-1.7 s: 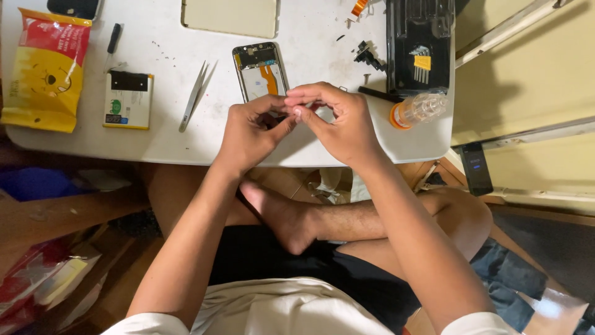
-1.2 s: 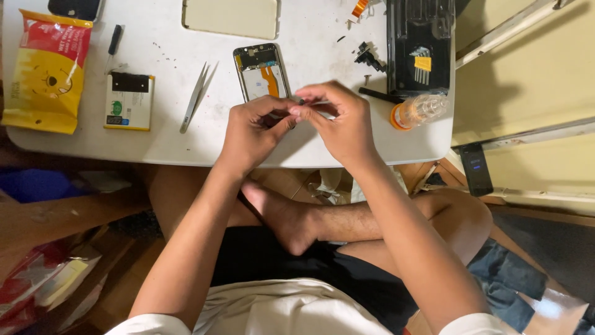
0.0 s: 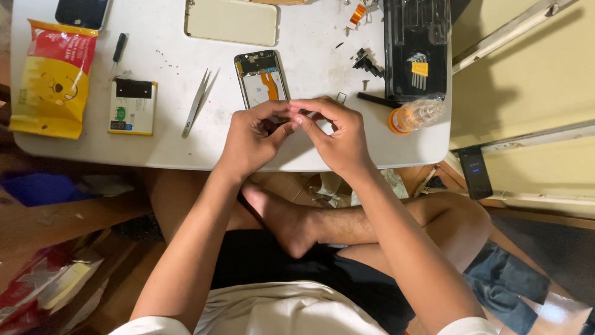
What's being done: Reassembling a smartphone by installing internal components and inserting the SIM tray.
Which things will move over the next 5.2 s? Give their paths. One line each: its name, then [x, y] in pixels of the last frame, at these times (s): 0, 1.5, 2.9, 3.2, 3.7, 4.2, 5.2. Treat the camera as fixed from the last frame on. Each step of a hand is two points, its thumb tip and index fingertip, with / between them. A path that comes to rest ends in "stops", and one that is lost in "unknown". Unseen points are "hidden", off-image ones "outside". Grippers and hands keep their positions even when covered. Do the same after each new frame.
opened smartphone with orange flex cable: [264, 87] [264, 87] [264, 87] [264, 87] [262, 79] [252, 77] [252, 77]
small black precision screwdriver: hidden [300, 119] [317, 123] [313, 124] [310, 122] [299, 115] [296, 113]
metal tweezers: [197, 101] [197, 101] [207, 101] [224, 105] [254, 112] [261, 130] hidden
left hand: [296, 122]/[297, 106] [282, 116]/[294, 108] [211, 103]/[207, 92] [237, 121]/[240, 102] [255, 128]/[252, 112] [258, 148]/[254, 126] [219, 109]/[213, 97]
right hand: [294, 114]/[288, 103] [297, 120]/[294, 111] [328, 119]/[330, 112] [323, 119]/[326, 114] [320, 124]/[324, 114] [309, 111]/[312, 100] [304, 115]/[314, 92]

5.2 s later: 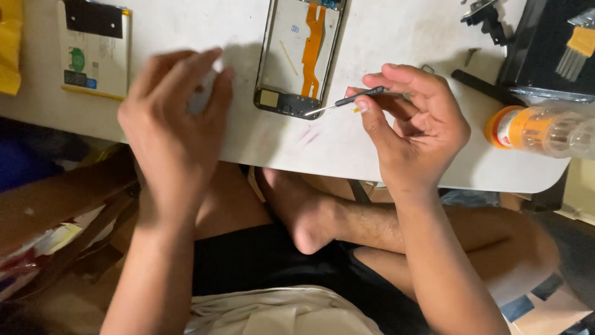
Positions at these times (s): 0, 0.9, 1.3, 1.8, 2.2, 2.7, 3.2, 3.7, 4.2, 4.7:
small black precision screwdriver: [348, 100] [346, 105] [345, 106] [336, 100] [332, 98] [327, 96] [321, 94] [323, 84] [320, 93] hidden
left hand: [227, 73]/[218, 52] [255, 57]/[260, 40] [257, 58]/[262, 41] [331, 127]/[337, 89] [335, 112]/[319, 94] [336, 111]/[297, 87] [324, 110]/[283, 94] [323, 104]/[273, 98] [296, 96]/[259, 95] [271, 125]/[246, 77]
right hand: [360, 105]/[388, 73] [354, 112]/[379, 85] [352, 113]/[376, 89] [345, 99]/[349, 86] [321, 104]/[334, 89] [322, 97]/[328, 80] [315, 93]/[340, 59] [323, 97]/[328, 68] [329, 95]/[329, 74] [351, 108]/[325, 83]

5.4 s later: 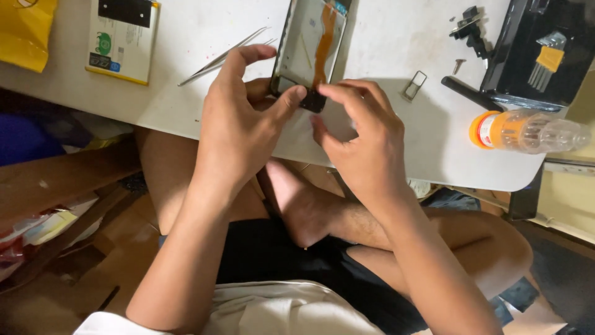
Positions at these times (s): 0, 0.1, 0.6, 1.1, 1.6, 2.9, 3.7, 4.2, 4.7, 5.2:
opened smartphone with orange flex cable: [311, 39] [311, 35] [367, 61] [362, 66] [303, 30] [325, 55] [339, 56] [339, 56] [331, 64] [324, 53]
small black precision screwdriver: hidden hidden hidden hidden [387, 97] [388, 104] [357, 106] [289, 46] [289, 63] [324, 101]
left hand: [299, 97]/[273, 60] [296, 88]/[276, 55] [291, 87]/[302, 64] [282, 93]/[299, 69] [281, 75]/[268, 48] [299, 100]/[279, 68] [348, 117]/[348, 100] [298, 58]/[286, 8] [305, 77]/[302, 63] [332, 108]/[330, 102]
right hand: [317, 121]/[325, 87] [322, 119]/[329, 79] [318, 112]/[324, 85] [313, 109]/[322, 86] [372, 109]/[357, 80] [361, 103]/[357, 75] [349, 118]/[366, 83] [326, 130]/[337, 102] [334, 134]/[340, 105] [342, 132]/[343, 120]

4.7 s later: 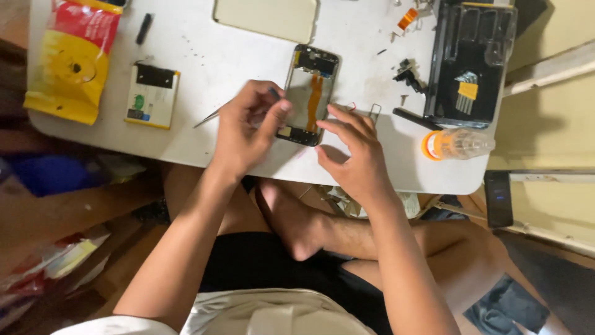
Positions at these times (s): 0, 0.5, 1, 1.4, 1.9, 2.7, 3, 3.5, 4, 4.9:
opened smartphone with orange flex cable: [308, 95] [296, 90] stops
small black precision screwdriver: [276, 96] [303, 121] [306, 120] [314, 126] hidden hidden [312, 127] hidden hidden [298, 116]
left hand: [288, 105]/[285, 95] [309, 125]/[308, 121] [311, 131]/[310, 122] [317, 136]/[322, 129] [316, 138]/[334, 131] [318, 136]/[329, 130] [323, 135]/[324, 121] [320, 130]/[320, 123] [320, 127]/[314, 122] [307, 111]/[291, 94]
right hand: [315, 147]/[317, 124] [322, 146]/[322, 136] stops

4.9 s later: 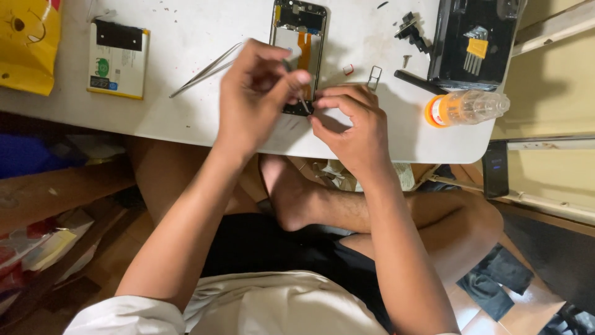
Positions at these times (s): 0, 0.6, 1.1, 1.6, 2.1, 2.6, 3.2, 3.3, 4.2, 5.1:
small black precision screwdriver: [297, 86] [282, 73] [287, 79] [283, 77] [284, 78] [284, 80] [284, 80] [284, 81] hidden hidden
left hand: [307, 79]/[288, 59] [294, 81]/[291, 68] [299, 87]/[296, 76] [294, 85]/[295, 74] [293, 86]/[297, 74] [290, 92]/[300, 71] [288, 87]/[299, 69] [290, 88]/[299, 71] [311, 102]/[304, 98] [311, 106]/[319, 91]
right hand: [316, 120]/[321, 106] [310, 119]/[312, 98] [309, 120]/[312, 98] [308, 120]/[311, 96] [308, 119]/[311, 98] [307, 120]/[311, 97] [306, 119]/[309, 98] [306, 120]/[310, 98] [288, 100]/[303, 89] [303, 105]/[323, 100]

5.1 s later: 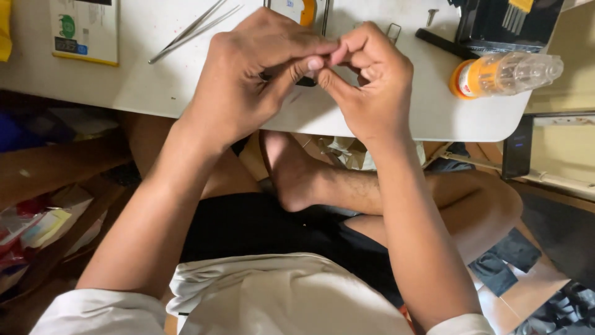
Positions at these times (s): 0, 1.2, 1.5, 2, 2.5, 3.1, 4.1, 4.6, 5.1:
left hand: [320, 68]/[331, 47] [321, 76]/[327, 56] [318, 56]/[316, 36] [305, 62]/[315, 36] [303, 51]/[304, 33] [316, 51]/[300, 30] [320, 61]/[301, 61] [287, 75]/[321, 20] [328, 65]/[322, 55]
right hand: [311, 71]/[335, 63] [355, 66]/[361, 59] [347, 67]/[353, 59] [350, 66]/[352, 63] [320, 81]/[322, 72] [312, 84]/[317, 66] [307, 85]/[322, 55] [303, 82]/[324, 62] [327, 83]/[338, 44]

